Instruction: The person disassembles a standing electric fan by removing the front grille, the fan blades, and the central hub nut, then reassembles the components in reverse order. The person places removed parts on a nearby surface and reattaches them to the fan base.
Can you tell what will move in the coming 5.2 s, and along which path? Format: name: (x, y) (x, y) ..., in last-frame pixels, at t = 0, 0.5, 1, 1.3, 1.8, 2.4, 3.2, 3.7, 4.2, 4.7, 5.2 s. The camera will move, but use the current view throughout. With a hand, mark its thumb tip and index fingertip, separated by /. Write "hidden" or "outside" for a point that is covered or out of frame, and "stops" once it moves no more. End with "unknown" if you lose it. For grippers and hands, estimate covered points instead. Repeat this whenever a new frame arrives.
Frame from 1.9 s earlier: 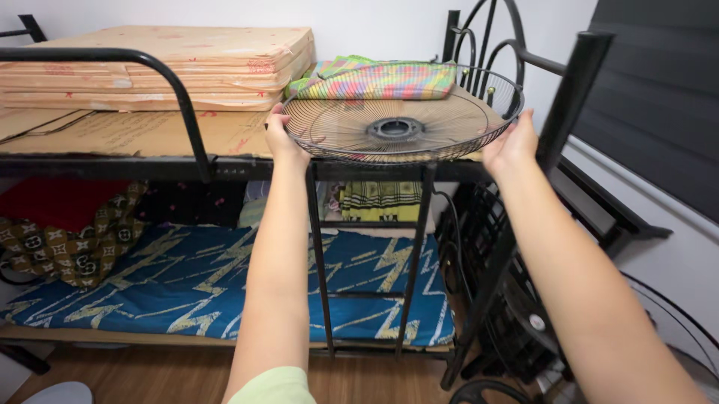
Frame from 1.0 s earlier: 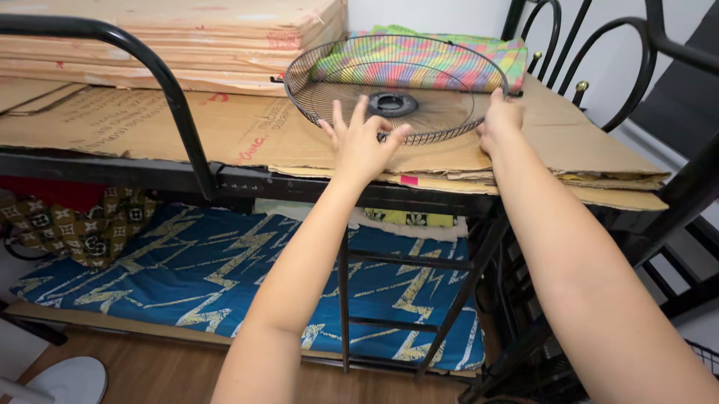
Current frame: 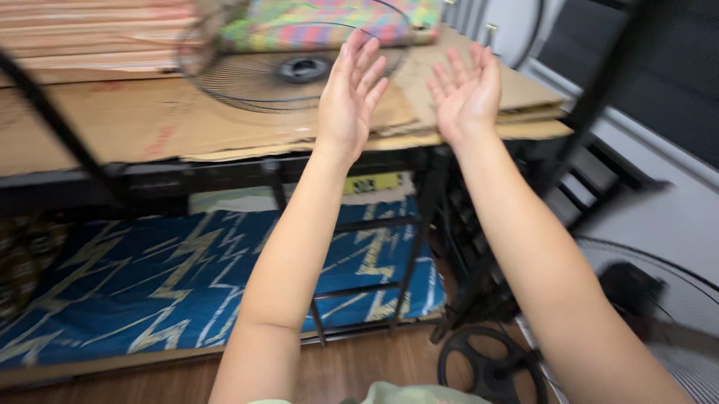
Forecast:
black standing fan with rear guard: (635, 309) (635, 309) (635, 309) (635, 309) (680, 315) (680, 317) (654, 309) (649, 307) (648, 318) stops
translucent three-blade fan propeller: (663, 334) (663, 334) (663, 334) (663, 334) (663, 334) (663, 334) (663, 334) (663, 334) (630, 345) (626, 352) (623, 337)
black plastic hub nut: hidden hidden (657, 344) (657, 344) (657, 344) (673, 349) (638, 327) (624, 327) (624, 336) (634, 333) (623, 325)
left hand: (342, 51)/(355, 30) (535, 216)/(566, 224) (561, 287)/(573, 292) (577, 242)/(565, 223) (677, 262)/(681, 249) (678, 285)/(682, 266) (653, 276)/(676, 262) (641, 277)/(665, 261) (633, 337)/(649, 321) (597, 313)/(602, 320) (628, 342)/(619, 319)
right hand: (490, 55)/(472, 45) (714, 286)/(656, 253) outside/(715, 384) outside/(676, 373) (667, 388)/(639, 375) (650, 372)/(629, 368) (644, 373)/(629, 364) (630, 378)/(609, 368) (620, 381)/(612, 386) (628, 392)/(607, 380) (610, 370)/(619, 377)

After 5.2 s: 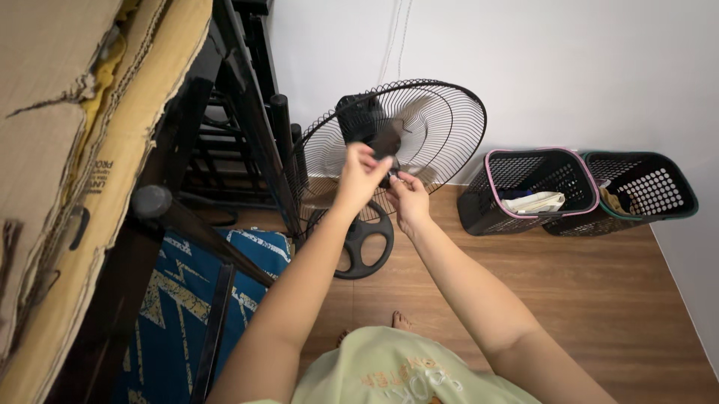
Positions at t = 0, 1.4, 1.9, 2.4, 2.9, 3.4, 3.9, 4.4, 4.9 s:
black plastic hub nut: (390, 178) (394, 181) (393, 178) (392, 179) (390, 180) (391, 174) (391, 176) (391, 174) (405, 183)
left hand: (388, 163)/(369, 153) (368, 159)/(372, 157) (368, 160)/(371, 158) (367, 159)/(371, 159) (366, 159)/(369, 161) (365, 161)/(370, 164) (365, 163)/(370, 160) (364, 165)/(369, 163) (348, 194)/(354, 202)
right hand: (394, 178)/(399, 174) (400, 169)/(403, 181) (396, 172)/(401, 181) (400, 169)/(401, 180) (403, 169)/(388, 179) (405, 167)/(400, 177) (410, 165)/(384, 178) (409, 162)/(405, 174) (400, 169)/(406, 177)

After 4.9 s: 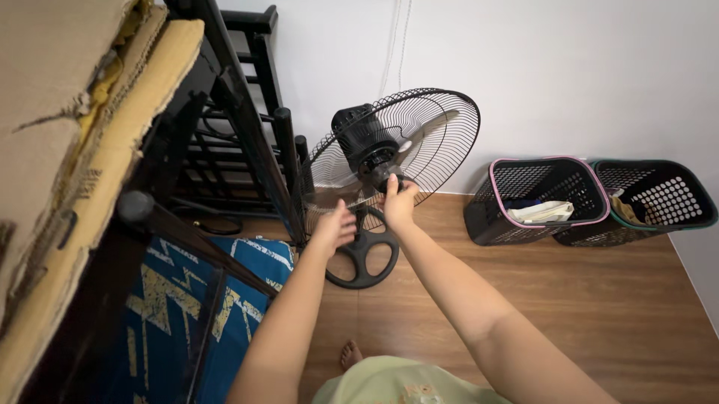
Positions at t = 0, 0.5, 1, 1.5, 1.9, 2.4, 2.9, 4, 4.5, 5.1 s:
black plastic hub nut: (391, 185) (389, 190) (387, 190) (385, 184) (384, 186) (385, 185) (376, 185) (381, 185) stops
left hand: (342, 202)/(350, 210) (370, 167)/(348, 145) (367, 150)/(361, 145) (355, 158)/(360, 153) (354, 159)/(360, 155) (353, 158)/(359, 155) (353, 161)/(358, 157) (350, 161)/(357, 158) (342, 175)/(346, 166) (339, 177)/(345, 179)
right hand: (393, 176)/(400, 184) (377, 188)/(397, 181) (404, 179)/(377, 191) (396, 174)/(396, 187) (396, 172)/(398, 187) (398, 175)/(396, 183) (402, 175)/(378, 192) (402, 180)/(384, 189) (432, 149)/(430, 158) (395, 180)/(407, 181)

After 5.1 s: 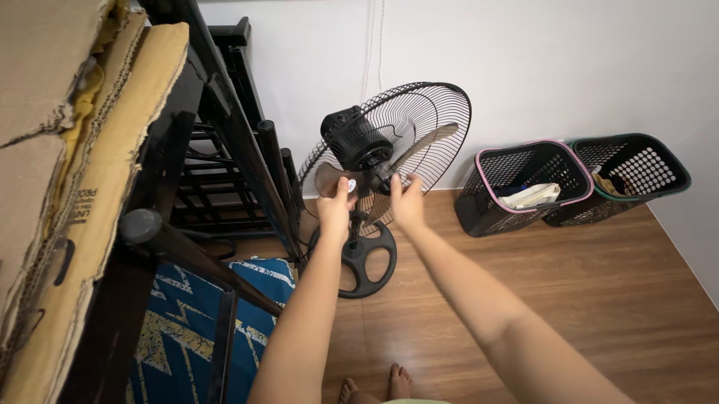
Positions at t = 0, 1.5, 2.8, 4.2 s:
left hand: (344, 180)/(349, 182) (364, 148)/(362, 155) (367, 148)/(365, 153) (365, 163)/(363, 159)
right hand: (399, 177)/(410, 177) (389, 183)/(394, 184) (382, 193)/(399, 177) (388, 183)/(397, 182)

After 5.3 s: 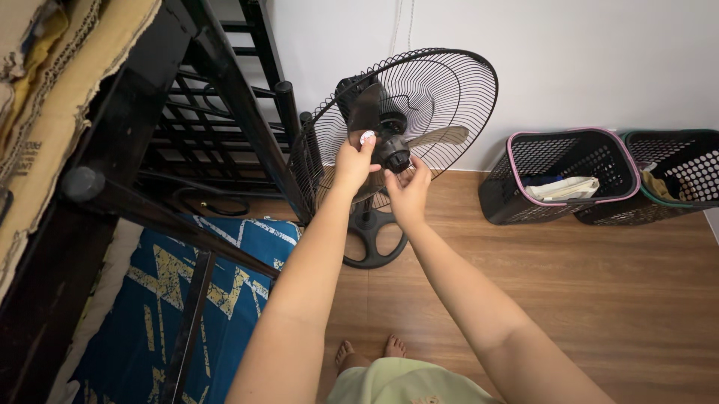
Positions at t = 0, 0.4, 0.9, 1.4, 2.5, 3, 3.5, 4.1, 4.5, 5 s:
left hand: (372, 138)/(372, 135) (373, 139)/(373, 134) (375, 137)/(375, 135) (363, 112)/(355, 95) (326, 138)/(326, 134) (323, 142)/(326, 137) stops
right hand: (390, 174)/(412, 160) (395, 164)/(410, 161) (394, 164)/(416, 158) (394, 166)/(422, 155) (394, 162)/(415, 155) (390, 170)/(411, 159) (390, 163)/(413, 155) (403, 168)/(407, 166) (391, 168)/(406, 160) (399, 165)/(408, 160)

